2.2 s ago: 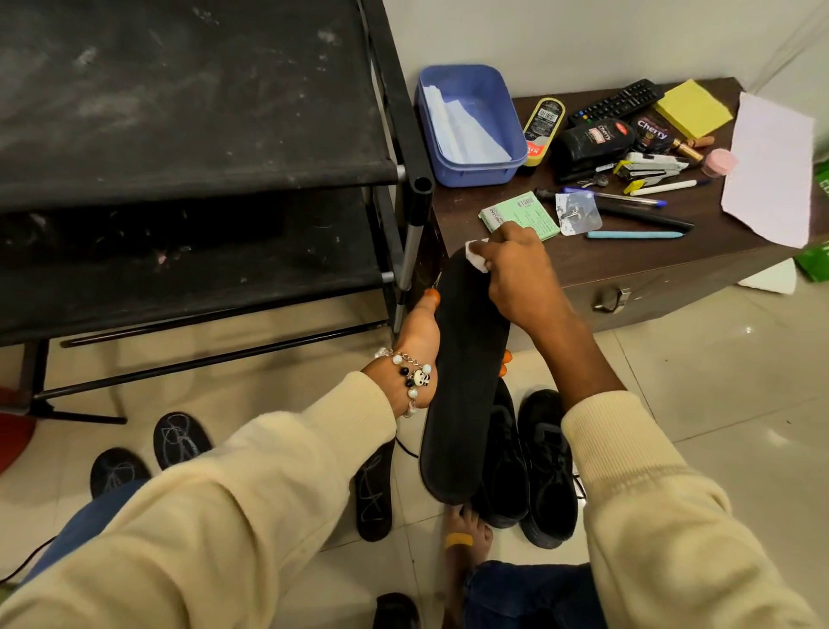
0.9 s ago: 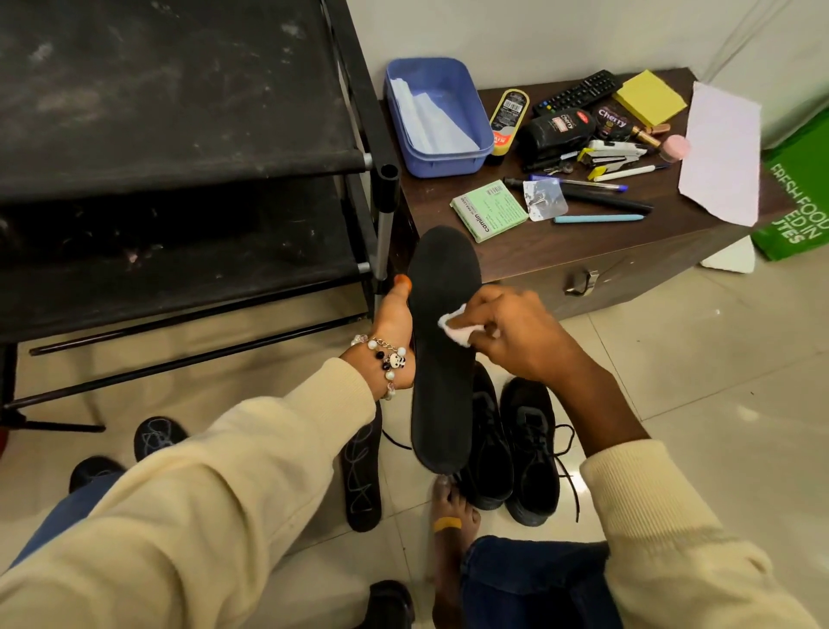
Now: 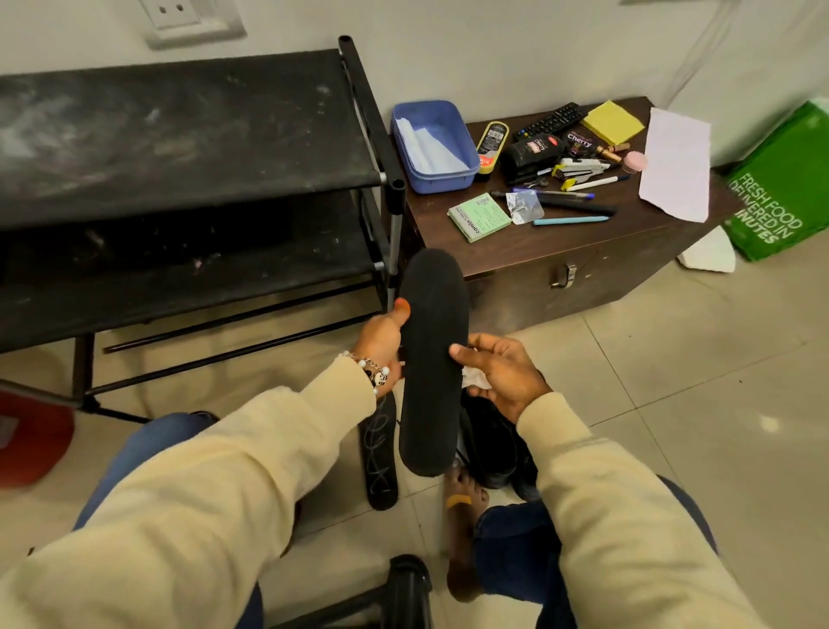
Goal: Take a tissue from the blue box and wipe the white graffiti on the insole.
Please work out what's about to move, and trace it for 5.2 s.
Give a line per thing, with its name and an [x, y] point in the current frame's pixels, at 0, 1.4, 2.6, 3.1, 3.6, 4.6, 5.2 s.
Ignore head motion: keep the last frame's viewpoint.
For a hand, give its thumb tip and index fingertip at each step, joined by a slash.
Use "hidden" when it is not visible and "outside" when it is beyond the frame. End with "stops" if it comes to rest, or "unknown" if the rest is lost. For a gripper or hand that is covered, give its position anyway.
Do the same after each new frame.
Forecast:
plain black insole: [431, 362] [418, 440] stops
black insole with white loops: [378, 447] [378, 437] [429, 323] [463, 249] [432, 216] stops
crumpled white tissue: [474, 379] hidden [479, 331] [503, 262] [459, 254] [450, 288] [462, 269]
left hand: [406, 302]/[421, 316] [318, 443]/[307, 428] [399, 295]/[440, 314] [435, 237]/[480, 252] [415, 210]/[456, 224] [414, 209]/[457, 228] [416, 209]/[462, 231]
right hand: [449, 349]/[445, 346] [386, 443]/[391, 439] [450, 312]/[456, 313] [495, 228]/[495, 238] [452, 267]/[453, 233] [450, 292]/[437, 281] [456, 266]/[451, 260]

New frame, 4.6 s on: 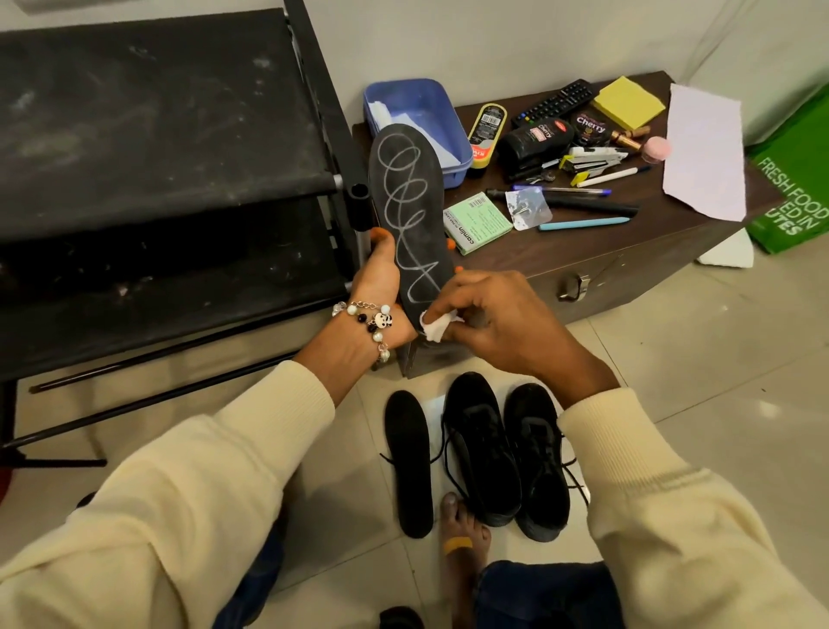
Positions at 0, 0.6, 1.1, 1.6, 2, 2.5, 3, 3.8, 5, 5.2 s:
black insole with white loops: [414, 230] [417, 229] [421, 230] [427, 225] [427, 225] [427, 224] [426, 226] [427, 226] [431, 232] [436, 234]
crumpled white tissue: [438, 324] [452, 296] [463, 283] [459, 280] [443, 300] [435, 299] [439, 299] [429, 288] [420, 296] [446, 291]
left hand: [389, 219]/[446, 241] [393, 219]/[453, 244] [390, 222]/[455, 241] [404, 218]/[466, 237] [405, 216]/[462, 237] [401, 216]/[454, 236] [400, 218]/[456, 240] [404, 217]/[447, 238] [407, 227]/[446, 243] [412, 229]/[457, 243]
right hand: [438, 330]/[421, 314] [445, 293]/[439, 284] [455, 282]/[449, 271] [451, 281]/[446, 268] [436, 305]/[428, 291] [426, 301]/[420, 287] [431, 300]/[421, 287] [421, 289]/[413, 276] [410, 296]/[402, 284] [436, 291]/[426, 276]

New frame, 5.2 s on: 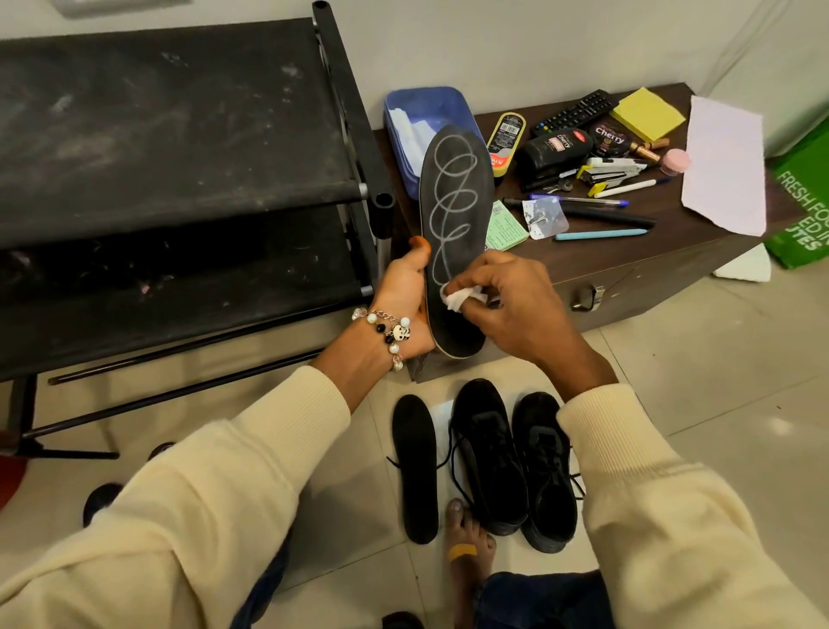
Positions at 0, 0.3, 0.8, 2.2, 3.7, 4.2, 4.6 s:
black insole with white loops: [455, 241] [448, 239] [448, 242] [455, 247] [453, 248] [455, 253] [474, 264]
crumpled white tissue: [462, 298] [448, 289] [446, 290] [475, 286] [449, 293] [445, 295] [461, 283]
left hand: [431, 236]/[475, 251] [425, 234]/[470, 250] [424, 237]/[466, 252] [428, 242]/[470, 253] [427, 245]/[468, 256] [429, 249]/[468, 258] [447, 259]/[484, 281]
right hand: [453, 298]/[443, 283] [441, 288]/[431, 273] [439, 288]/[431, 278] [469, 283]/[460, 273] [441, 294]/[432, 281] [435, 294]/[427, 283] [454, 280]/[445, 266]

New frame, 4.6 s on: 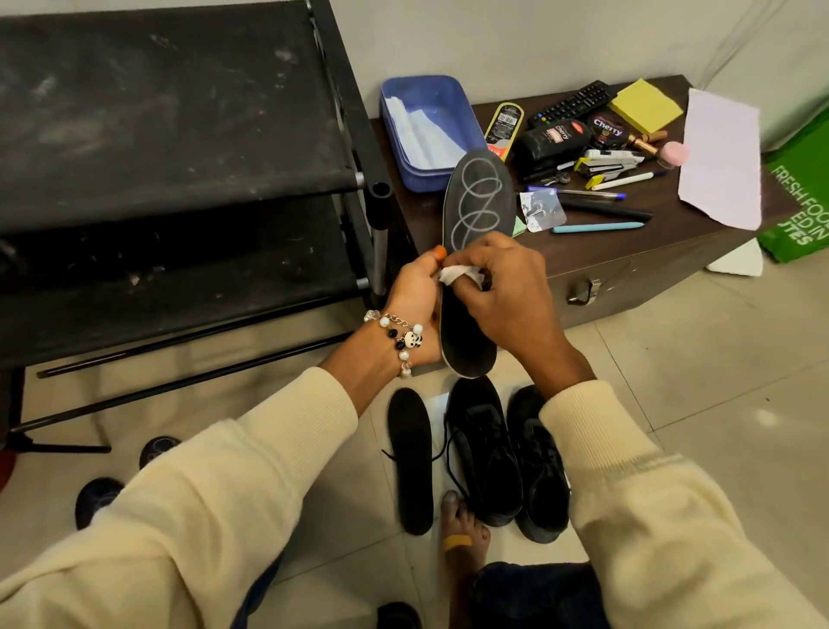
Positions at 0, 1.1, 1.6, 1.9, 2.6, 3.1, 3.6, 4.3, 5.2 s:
black insole with white loops: [471, 257] [451, 249] [446, 244] [453, 246] [454, 259] [455, 263] [457, 265] [451, 257] [450, 292]
crumpled white tissue: [459, 275] [460, 289] [460, 283] [476, 269] [466, 280] [476, 281] [480, 274] [468, 282] [433, 301]
left hand: [445, 252]/[482, 273] [420, 234]/[456, 250] [411, 229]/[443, 245] [429, 222]/[453, 246] [431, 244]/[457, 254] [429, 238]/[460, 249] [434, 242]/[465, 251] [424, 239]/[454, 255] [411, 256]/[451, 284]
right hand: [452, 272]/[442, 258] [453, 288]/[443, 275] [454, 280]/[444, 265] [475, 265]/[466, 250] [465, 276]/[457, 266] [476, 278]/[467, 267] [481, 270]/[474, 262] [465, 278]/[451, 259] [422, 307]/[415, 291]

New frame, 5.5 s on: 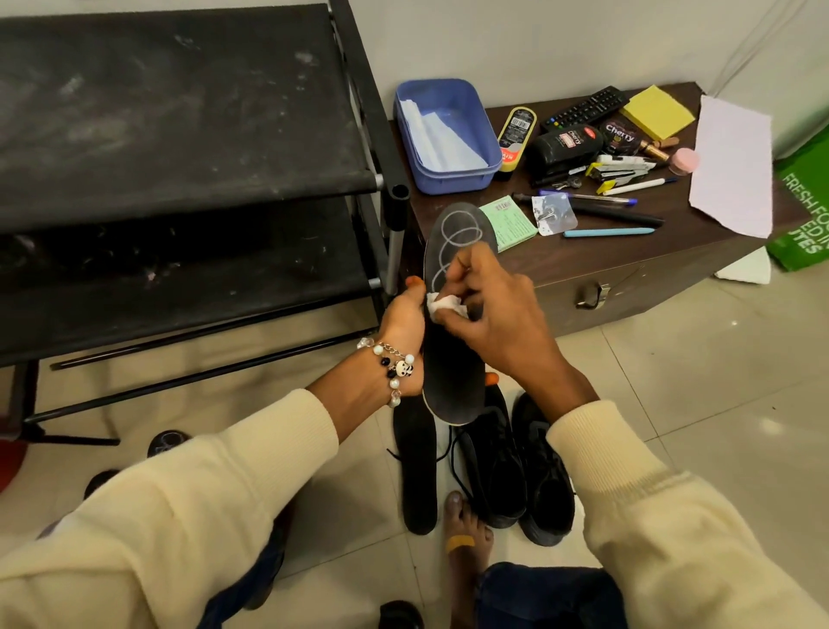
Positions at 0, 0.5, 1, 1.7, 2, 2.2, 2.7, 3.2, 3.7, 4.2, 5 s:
black insole with white loops: [455, 315] [450, 313] [450, 309] [450, 303] [450, 302] [451, 300] [448, 295] [448, 294] [448, 293] [448, 306] [450, 314]
crumpled white tissue: [446, 306] [441, 308] [445, 304] [472, 312] [473, 306] [460, 351] [459, 338] [470, 354] [451, 328] [472, 292] [436, 308]
left hand: [419, 276]/[458, 297] [417, 279]/[445, 299] [418, 280]/[437, 300] [418, 280]/[434, 304] [418, 278]/[429, 303] [419, 275]/[428, 297] [416, 271]/[424, 295] [414, 273]/[424, 294] [416, 276]/[430, 294] [416, 270]/[462, 286] [421, 265]/[445, 278]
right hand: [434, 312]/[449, 279] [429, 311]/[442, 284] [434, 308]/[445, 280] [468, 318]/[470, 298] [468, 315]/[457, 299] [456, 363]/[439, 350] [453, 352]/[439, 339] [466, 369]/[456, 358] [440, 336]/[431, 326] [467, 291]/[463, 276] [424, 316]/[424, 275]

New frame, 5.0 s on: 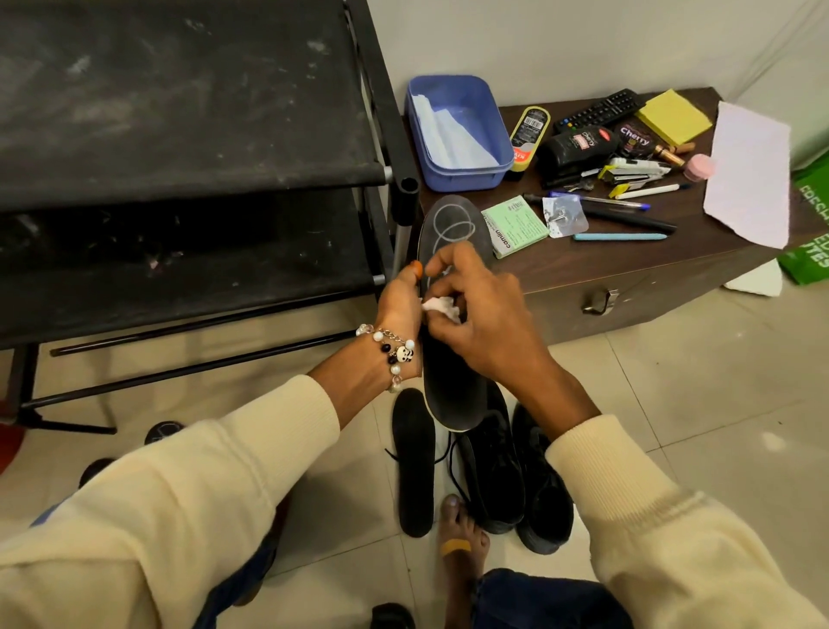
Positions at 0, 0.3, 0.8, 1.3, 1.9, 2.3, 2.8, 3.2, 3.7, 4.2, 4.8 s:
black insole with white loops: [455, 314] [459, 316] [458, 311] [457, 308] [460, 308] [459, 305] [460, 311] [467, 303] stops
crumpled white tissue: [440, 307] [478, 291] [488, 291] [480, 301] [497, 286] [488, 289] [474, 297] [479, 293] [471, 295] [453, 295] [467, 288]
small green notepad: [514, 226] [514, 226] [514, 226] [514, 226] [514, 226] [514, 226] [514, 226] [514, 226] [524, 218] [542, 223] [542, 225]
clear square adhesive hook: [565, 215] [565, 215] [565, 215] [565, 215] [565, 215] [565, 215] [565, 215] [565, 215] [575, 210] [588, 208] [587, 209]
left hand: [427, 263]/[450, 277] [430, 264]/[455, 280] [429, 262]/[451, 280] [428, 260]/[446, 279] [429, 260]/[447, 280] [427, 258]/[448, 277] [427, 256]/[445, 277] [450, 290]/[458, 298] [446, 326]/[439, 314] [449, 315]/[435, 316] [451, 315]/[438, 315]
right hand: [428, 315]/[430, 273] [474, 295]/[476, 261] [483, 295]/[484, 261] [478, 308]/[473, 275] [494, 288]/[494, 259] [481, 290]/[483, 265] [467, 294]/[455, 280] [480, 285]/[468, 275] [465, 292]/[456, 279] [460, 291]/[443, 280] [481, 287]/[458, 274]

